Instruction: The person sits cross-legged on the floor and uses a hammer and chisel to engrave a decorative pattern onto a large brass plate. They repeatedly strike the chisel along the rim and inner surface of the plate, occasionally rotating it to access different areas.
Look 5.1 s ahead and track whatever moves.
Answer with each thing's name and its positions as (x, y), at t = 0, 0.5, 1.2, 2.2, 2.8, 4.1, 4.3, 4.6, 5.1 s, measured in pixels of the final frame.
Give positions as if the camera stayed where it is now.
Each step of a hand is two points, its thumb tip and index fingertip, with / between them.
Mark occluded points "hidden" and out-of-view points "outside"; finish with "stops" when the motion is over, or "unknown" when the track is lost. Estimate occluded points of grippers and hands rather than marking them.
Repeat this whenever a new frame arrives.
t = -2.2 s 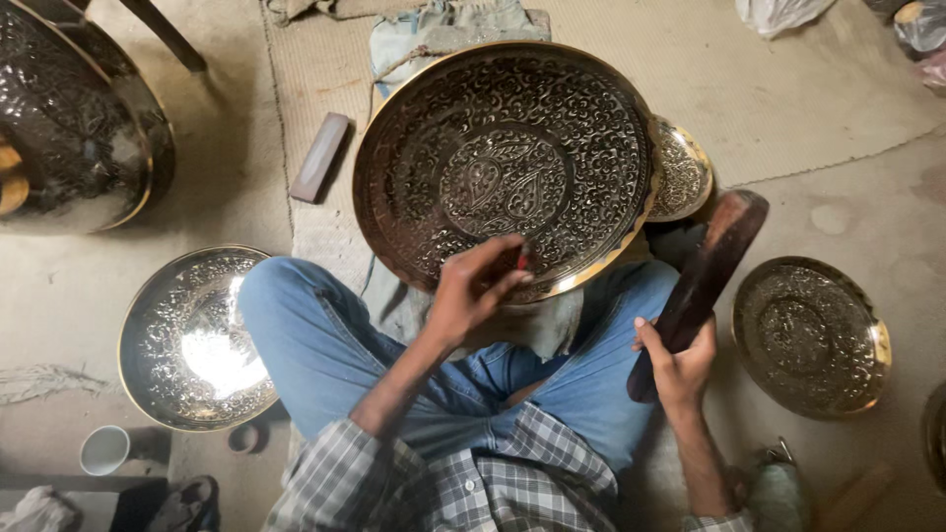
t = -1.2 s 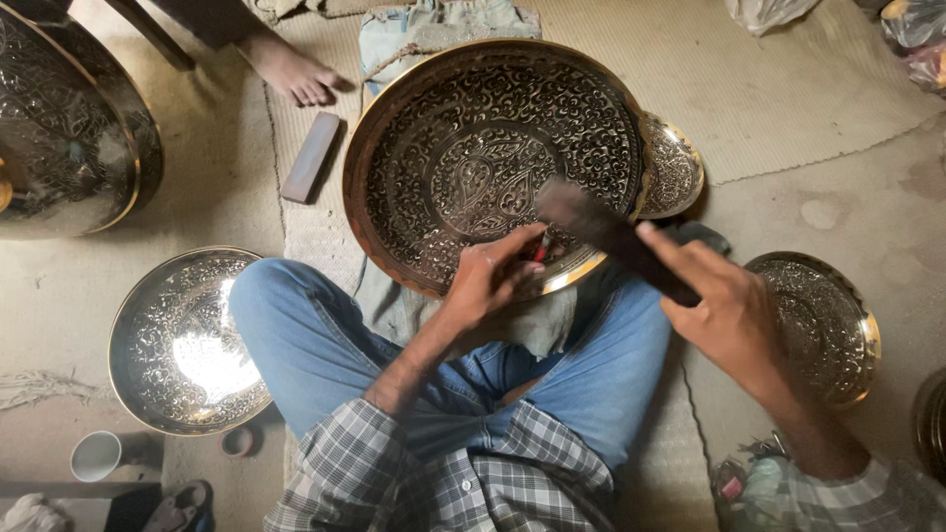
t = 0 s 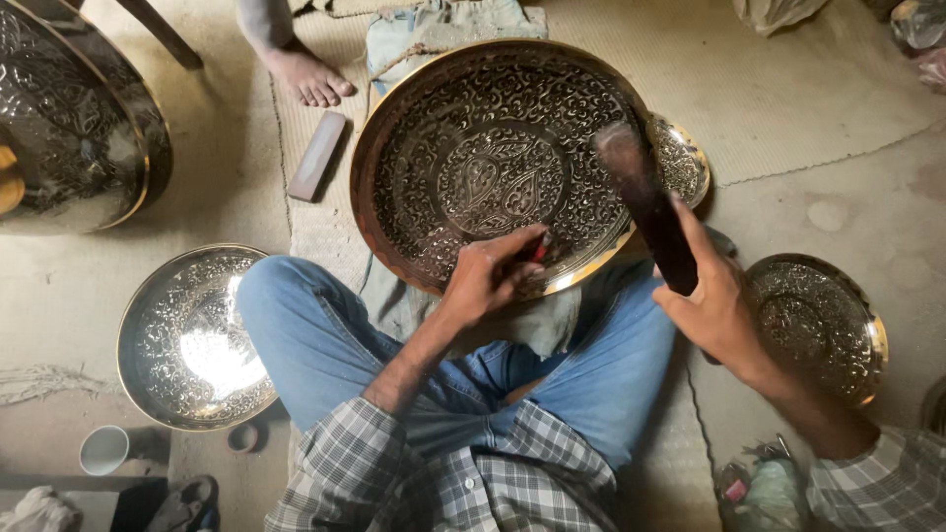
dark wooden mallet stick: (655, 229) (626, 243) (609, 254) (623, 239) (592, 267) (624, 243) (617, 252) (596, 270) (576, 281)
small red-handled chisel: (540, 251) (536, 253) (531, 255) (527, 257) (523, 261) (514, 259) (516, 258) (514, 260) (508, 262)
left hand: (533, 266)/(539, 225) (526, 269)/(535, 226) (515, 272)/(533, 229) (496, 281)/(531, 233) (487, 282)/(526, 242) (472, 281)/(521, 231) (485, 279)/(528, 231) (479, 274)/(525, 234) (482, 273)/(522, 248)
right hand: (662, 282)/(675, 186) (652, 297)/(641, 212) (649, 302)/(617, 228) (639, 296)/(646, 208) (639, 303)/(606, 239) (617, 306)/(646, 224) (613, 313)/(637, 225) (609, 315)/(613, 241) (611, 325)/(592, 255)

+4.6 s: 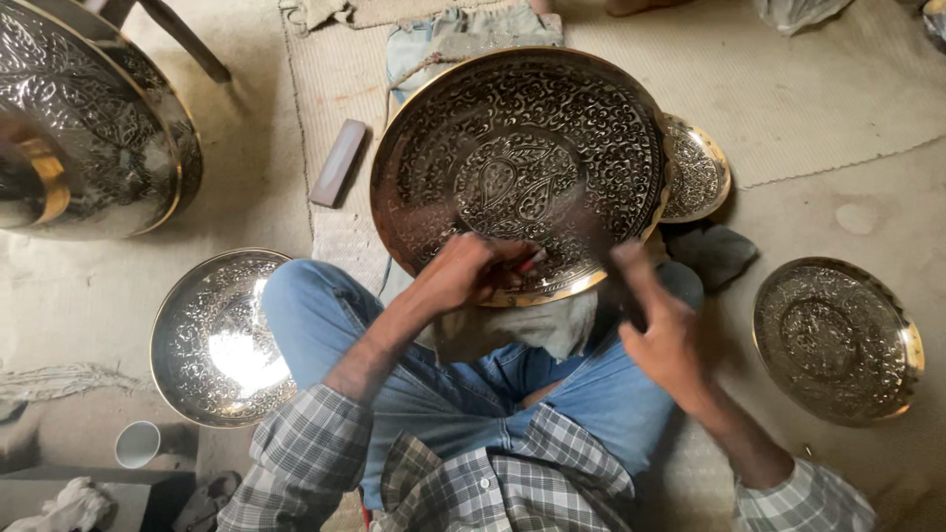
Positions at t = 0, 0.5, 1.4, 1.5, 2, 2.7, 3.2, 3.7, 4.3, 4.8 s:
engraved brass plate: (519, 177) (519, 177) (519, 177) (519, 177) (519, 177) (519, 177) (515, 180) (507, 211) (726, 208) (713, 181)
dark wooden mallet stick: (613, 273) (593, 284) (591, 285) (610, 276) (611, 302) (726, 343) hidden hidden hidden hidden
small red-handled chisel: (531, 263) (524, 265) (517, 266) (520, 262) (512, 248) (371, 276) (380, 266) stops
left hand: (495, 278)/(541, 238) (498, 277)/(538, 252) (488, 283)/(518, 257) (484, 282)/(526, 245) (473, 289)/(512, 252) (382, 276)/(365, 259) (384, 280)/(373, 261) stops
right hand: (627, 319)/(631, 244) (628, 329)/(609, 258) (621, 333)/(610, 260) (621, 329)/(630, 255) (627, 353)/(634, 274) (723, 329)/(758, 304) (665, 184)/(636, 158) (648, 258)/(640, 200) (798, 355)/(819, 297) (774, 187)/(725, 185)

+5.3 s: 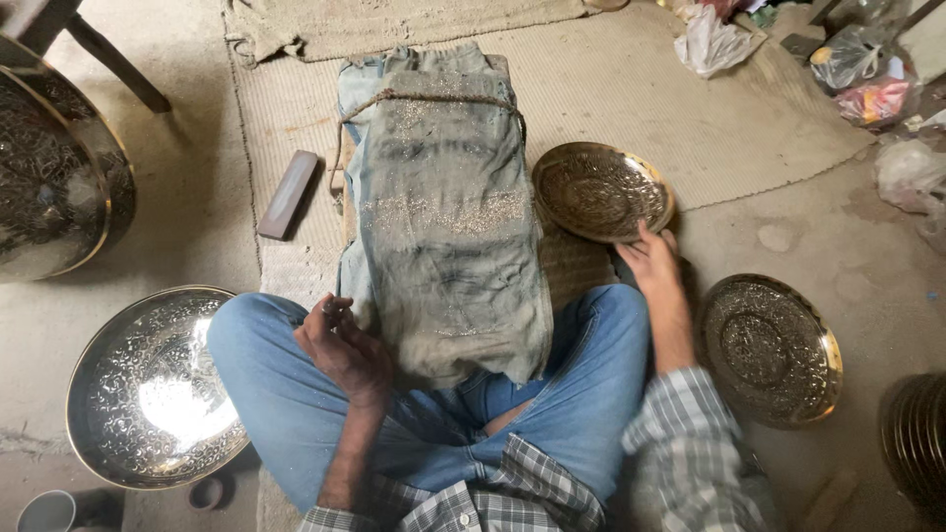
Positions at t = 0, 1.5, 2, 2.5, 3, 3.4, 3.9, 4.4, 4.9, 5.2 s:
engraved brass plate: (603, 191) (625, 185) stops
engraved brass plate: hidden (827, 327) (654, 192) (459, 225) (452, 208) stops
dark wooden mallet stick: (667, 362) (667, 362) (667, 362) (667, 362) (667, 362) (667, 362) (667, 362) (653, 399) (732, 350) (676, 359)
small red-handled chisel: (333, 304) (337, 303) (337, 296) (322, 310) (312, 312) (313, 329) hidden hidden hidden (495, 308)
left hand: (337, 314)/(327, 296) (340, 312)/(331, 297) (343, 309)/(332, 295) (345, 329)/(314, 304) (342, 325)/(316, 305) (336, 328)/(309, 316) (329, 517)/outside outside (411, 387)/(440, 378) (476, 319)/(509, 295)
right hand: (634, 198)/(643, 197) (874, 335)/(901, 340) (801, 204)/(806, 204) (579, 167)/(592, 144) (549, 139)/(553, 118) (570, 161)/(591, 117) (643, 389)/(642, 361) (645, 388)/(664, 350) (663, 394)/(699, 340) (620, 410)/(649, 353)

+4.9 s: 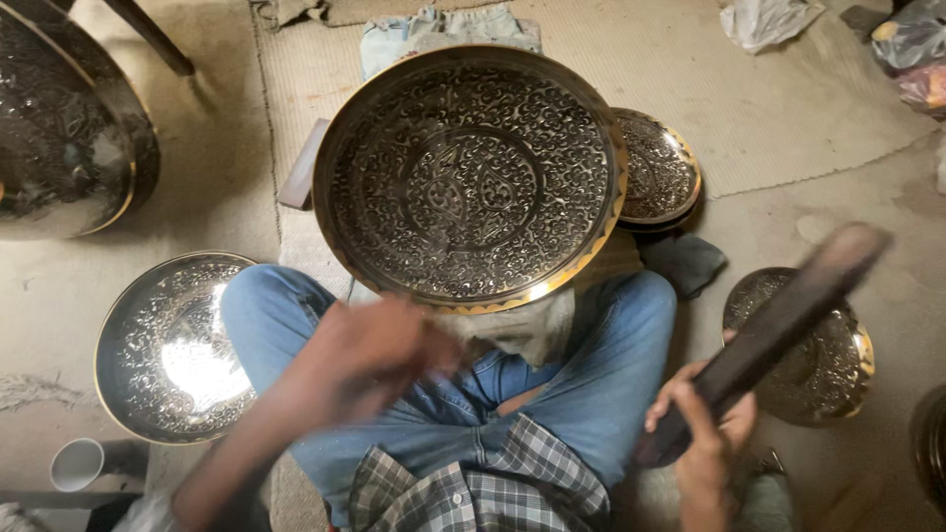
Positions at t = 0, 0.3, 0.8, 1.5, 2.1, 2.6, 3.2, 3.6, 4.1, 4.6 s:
dark wooden mallet stick: (761, 346) (698, 352) (693, 370) (670, 398) (624, 389) (587, 371) (602, 364) (613, 339) (567, 335) (658, 363)
small red-handled chisel: hidden (512, 289) (523, 312) (519, 322) (513, 323) (512, 324) (508, 313) (506, 303) (499, 297) (516, 285)
left hand: (423, 363)/(452, 355) (492, 298)/(527, 275) (510, 308)/(549, 298) (491, 316)/(542, 315) (487, 318)/(536, 317) (472, 326)/(533, 321) (473, 318)/(532, 306) (479, 311)/(525, 287) (472, 306)/(513, 277) (489, 295)/(533, 264)
right hand: (680, 386)/(723, 333) (634, 399)/(669, 343) (616, 401)/(658, 375) (610, 398)/(658, 395) (597, 402)/(638, 383) (580, 408)/(608, 371) (580, 409)/(624, 359) (581, 396)/(625, 329) (583, 393)/(593, 328) (609, 396)/(657, 354)

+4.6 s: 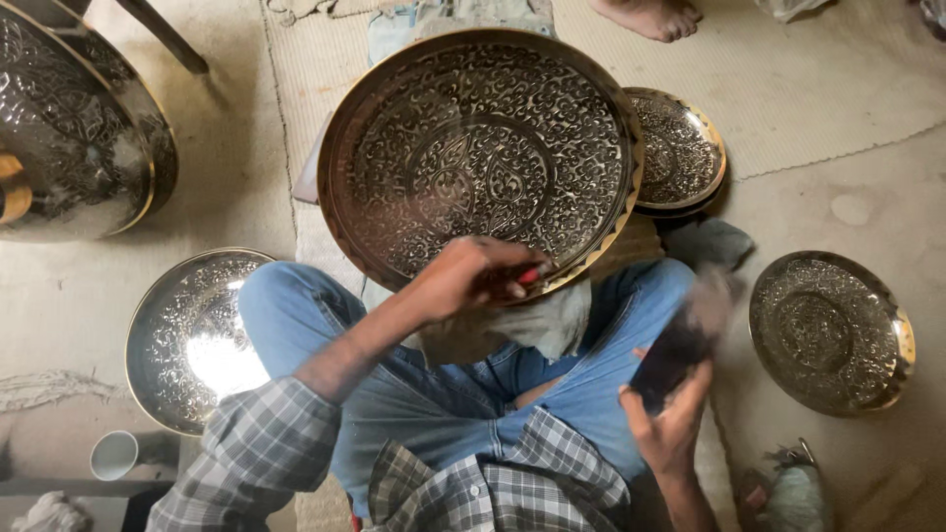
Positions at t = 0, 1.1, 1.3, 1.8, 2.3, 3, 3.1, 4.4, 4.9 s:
dark wooden mallet stick: (680, 352) (606, 355) (603, 349) (638, 348) (618, 341) (588, 295) (642, 287) (659, 357) (621, 348)
small red-handled chisel: (532, 275) (532, 311) (534, 311) (533, 305) (528, 295) (521, 279) (521, 280) (543, 306) (540, 304)
left hand: (505, 285)/(549, 253) (497, 308)/(552, 301) (499, 311)/(552, 302) (493, 308)/(552, 297) (497, 309)/(546, 282) (502, 280)/(533, 265) (494, 287)/(526, 266) (512, 302)/(562, 295) (503, 308)/(556, 296)
right hand: (630, 386)/(679, 343) (621, 388)/(639, 359) (619, 389)/(634, 352) (610, 394)/(655, 342) (613, 385)/(633, 325) (618, 352)/(616, 288) (609, 349)/(642, 282) (637, 388)/(686, 342) (636, 378)/(646, 336)

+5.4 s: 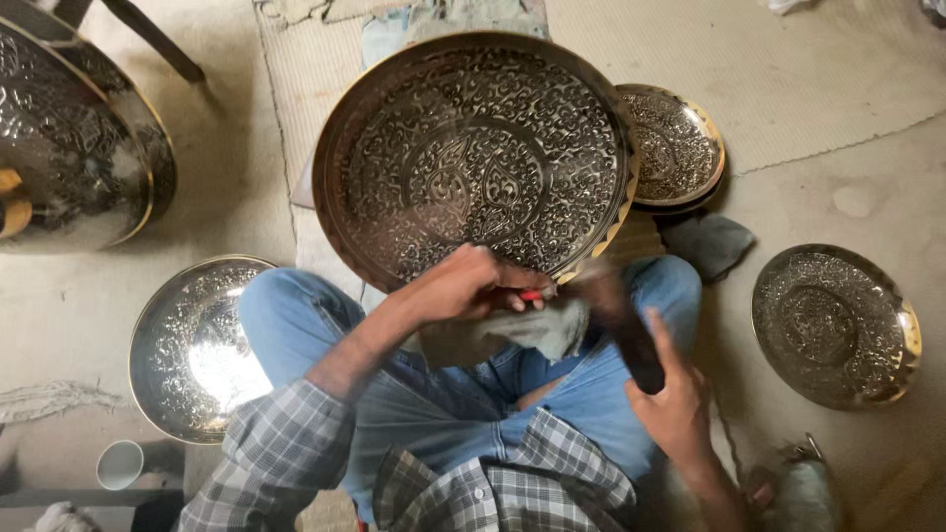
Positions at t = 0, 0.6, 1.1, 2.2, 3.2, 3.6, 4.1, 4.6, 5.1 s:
dark wooden mallet stick: (625, 332) (601, 299) (693, 334) (668, 336) (645, 305) (619, 287) (668, 311) (727, 344) (651, 334)
small red-handled chisel: (534, 294) (525, 283) (539, 274) (551, 303) (540, 282) (533, 276) (563, 275) (565, 288) (564, 296)
left hand: (507, 306)/(555, 278) (497, 297)/(533, 264) (503, 287)/(547, 255) (516, 302)/(570, 291) (512, 293)/(555, 261) (508, 291)/(544, 254) (550, 286)/(579, 251) (535, 294)/(582, 269) (539, 299)/(582, 286)
right hand: (632, 382)/(655, 318) (630, 346)/(628, 278) (641, 363)/(681, 332) (656, 377)/(699, 327) (644, 355)/(664, 278) (647, 336)/(652, 262) (636, 351)/(691, 302) (679, 371)/(735, 341) (660, 372)/(679, 322)

